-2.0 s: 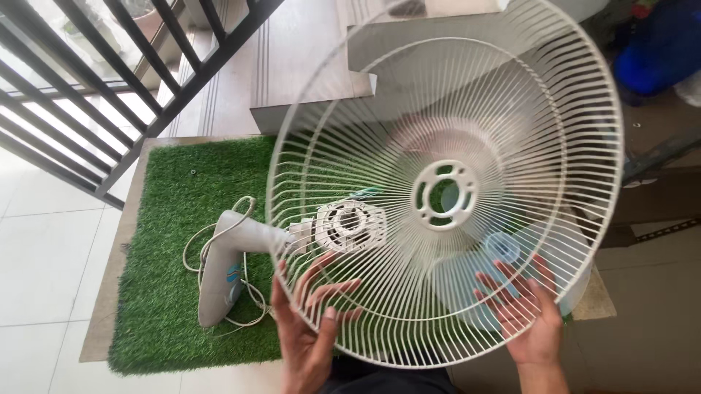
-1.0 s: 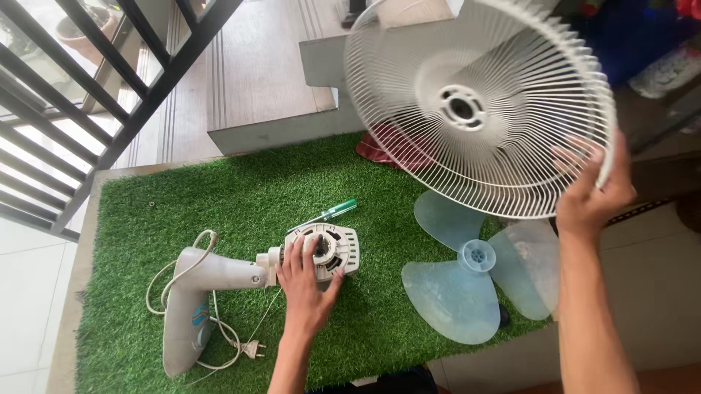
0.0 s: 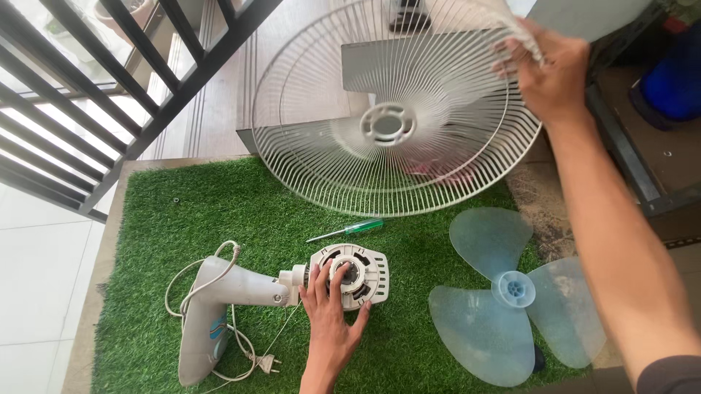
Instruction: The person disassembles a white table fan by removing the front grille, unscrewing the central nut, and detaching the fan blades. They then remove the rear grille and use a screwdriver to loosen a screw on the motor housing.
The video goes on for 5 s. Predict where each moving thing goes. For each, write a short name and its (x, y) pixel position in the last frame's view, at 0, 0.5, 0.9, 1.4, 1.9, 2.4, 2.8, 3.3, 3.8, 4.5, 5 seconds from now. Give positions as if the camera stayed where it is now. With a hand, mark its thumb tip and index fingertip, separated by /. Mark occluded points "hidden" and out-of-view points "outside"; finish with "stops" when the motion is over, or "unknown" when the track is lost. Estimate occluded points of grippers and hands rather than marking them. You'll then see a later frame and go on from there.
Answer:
white wire fan grille: (389, 121) (405, 122) (408, 124) (400, 124) (400, 130) stops
left hand: (370, 303)/(345, 266) (369, 304)/(345, 266) (369, 306)/(344, 268) (368, 306)/(344, 269) (367, 302)/(328, 259) (365, 296)/(328, 267) (344, 300)/(321, 270) (341, 301)/(329, 268) (341, 304)/(329, 283) (338, 302)/(339, 290) (337, 298)/(328, 269)
right hand: (510, 35)/(501, 21) (488, 45)/(479, 30) (475, 35)/(465, 14) (473, 59)/(467, 9) (429, 170)/(419, 158) (374, 301)/(366, 262) (372, 297)/(367, 270) (373, 292)/(369, 268) (378, 275)/(360, 247) (384, 289)/(373, 265) (371, 289)/(362, 256)

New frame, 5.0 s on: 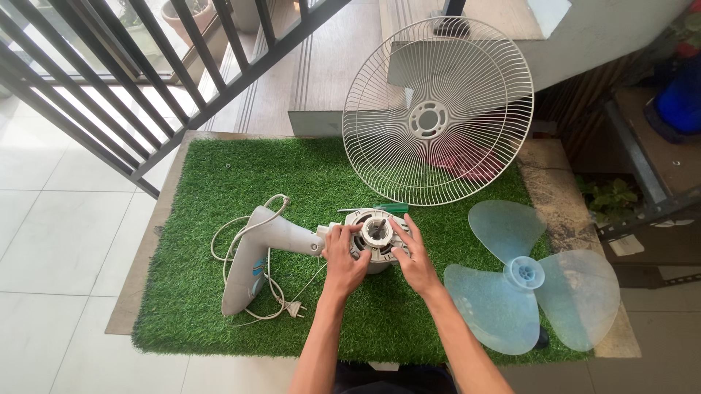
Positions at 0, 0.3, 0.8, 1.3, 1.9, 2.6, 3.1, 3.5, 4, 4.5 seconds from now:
right hand: (395, 249)/(389, 221) (401, 245)/(398, 227) (398, 240)/(391, 220) (390, 261)/(393, 235) (393, 265)/(393, 241) (393, 253)/(393, 232) (398, 265)/(395, 241) (399, 248)/(395, 228) stops

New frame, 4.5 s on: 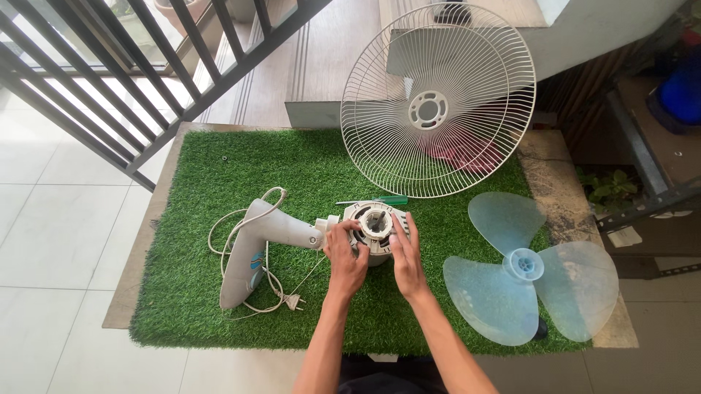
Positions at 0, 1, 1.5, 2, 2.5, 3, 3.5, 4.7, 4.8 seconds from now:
right hand: (394, 238)/(393, 216) (392, 253)/(392, 229) (398, 255)/(394, 234) (400, 247)/(397, 225) (399, 235)/(395, 215) (394, 239)/(393, 217) (392, 245)/(392, 223) (393, 241)/(391, 220) (395, 236)/(392, 217)

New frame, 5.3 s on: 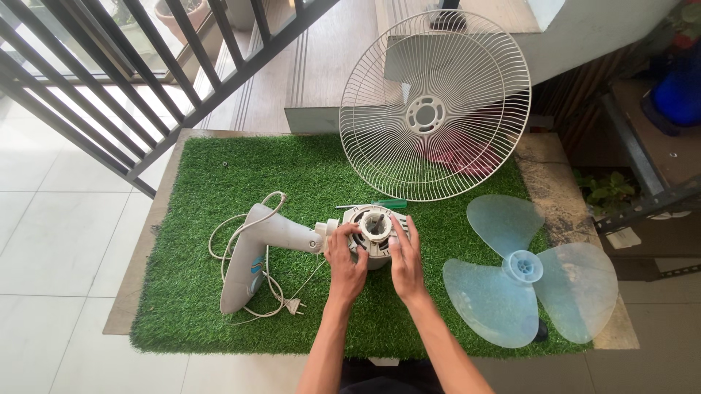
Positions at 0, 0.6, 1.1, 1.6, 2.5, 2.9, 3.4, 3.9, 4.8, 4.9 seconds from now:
white plastic ring nut: (375, 225) (375, 227) (376, 225) (377, 226) (376, 225) (379, 224) (378, 221) (438, 220) (539, 322) (545, 327)
right hand: (393, 239)/(392, 219) (394, 239)/(392, 220) (391, 247)/(394, 224) (392, 253)/(396, 231) (393, 240)/(394, 220) (379, 249)/(396, 221) (369, 239)/(391, 210) (426, 236)/(449, 212) (517, 332)/(553, 319) (524, 335)/(559, 324)

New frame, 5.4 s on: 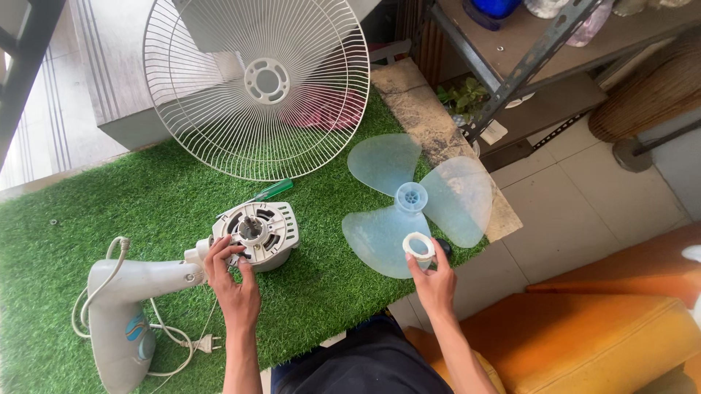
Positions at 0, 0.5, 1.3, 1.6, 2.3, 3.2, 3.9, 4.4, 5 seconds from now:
white fan body with motor and cord: (194, 269) (194, 271) (195, 272) (195, 270) (201, 265) (211, 282) (217, 304) (216, 309) (205, 304)
white plastic ring nut: (418, 246) (405, 234) (412, 265) stops
left hand: (243, 260)/(241, 251) (243, 261)/(242, 252) (242, 260)/(241, 252) (244, 259)/(243, 251) (230, 264)/(222, 248) (198, 280)/(200, 272) (207, 299)/(206, 299) (228, 326)/(194, 332) (276, 284)/(270, 259)
right hand: (409, 257)/(430, 238) (395, 243)/(416, 226) (402, 279)/(428, 252) (411, 284)/(433, 259) (326, 246)/(323, 219) (308, 241)/(305, 223) (318, 269)/(318, 253) (325, 280)/(325, 259) (322, 263)/(317, 249)

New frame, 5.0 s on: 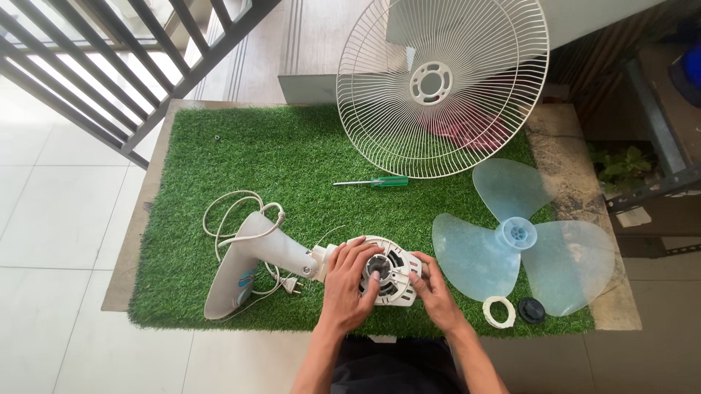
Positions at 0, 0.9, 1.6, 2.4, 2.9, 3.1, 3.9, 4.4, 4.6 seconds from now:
green-handled screwdriver: (372, 182) (387, 188) (443, 263) (432, 270) (409, 251) (392, 244) (378, 244) (383, 243) hidden
left hand: (376, 274)/(379, 249) (389, 278)/(369, 241) (387, 287)/(373, 262) (388, 283)/(374, 262) (388, 282)/(374, 260) (387, 280)/(374, 260) (383, 283)/(374, 268) stops
right hand: (414, 271)/(410, 254) (398, 202)/(395, 182) (461, 285)/(458, 261) (447, 288)/(449, 268) (411, 260)/(422, 246) (389, 248)/(409, 242) (376, 251)/(370, 224) (392, 257)/(383, 237) (386, 240)/(388, 220)

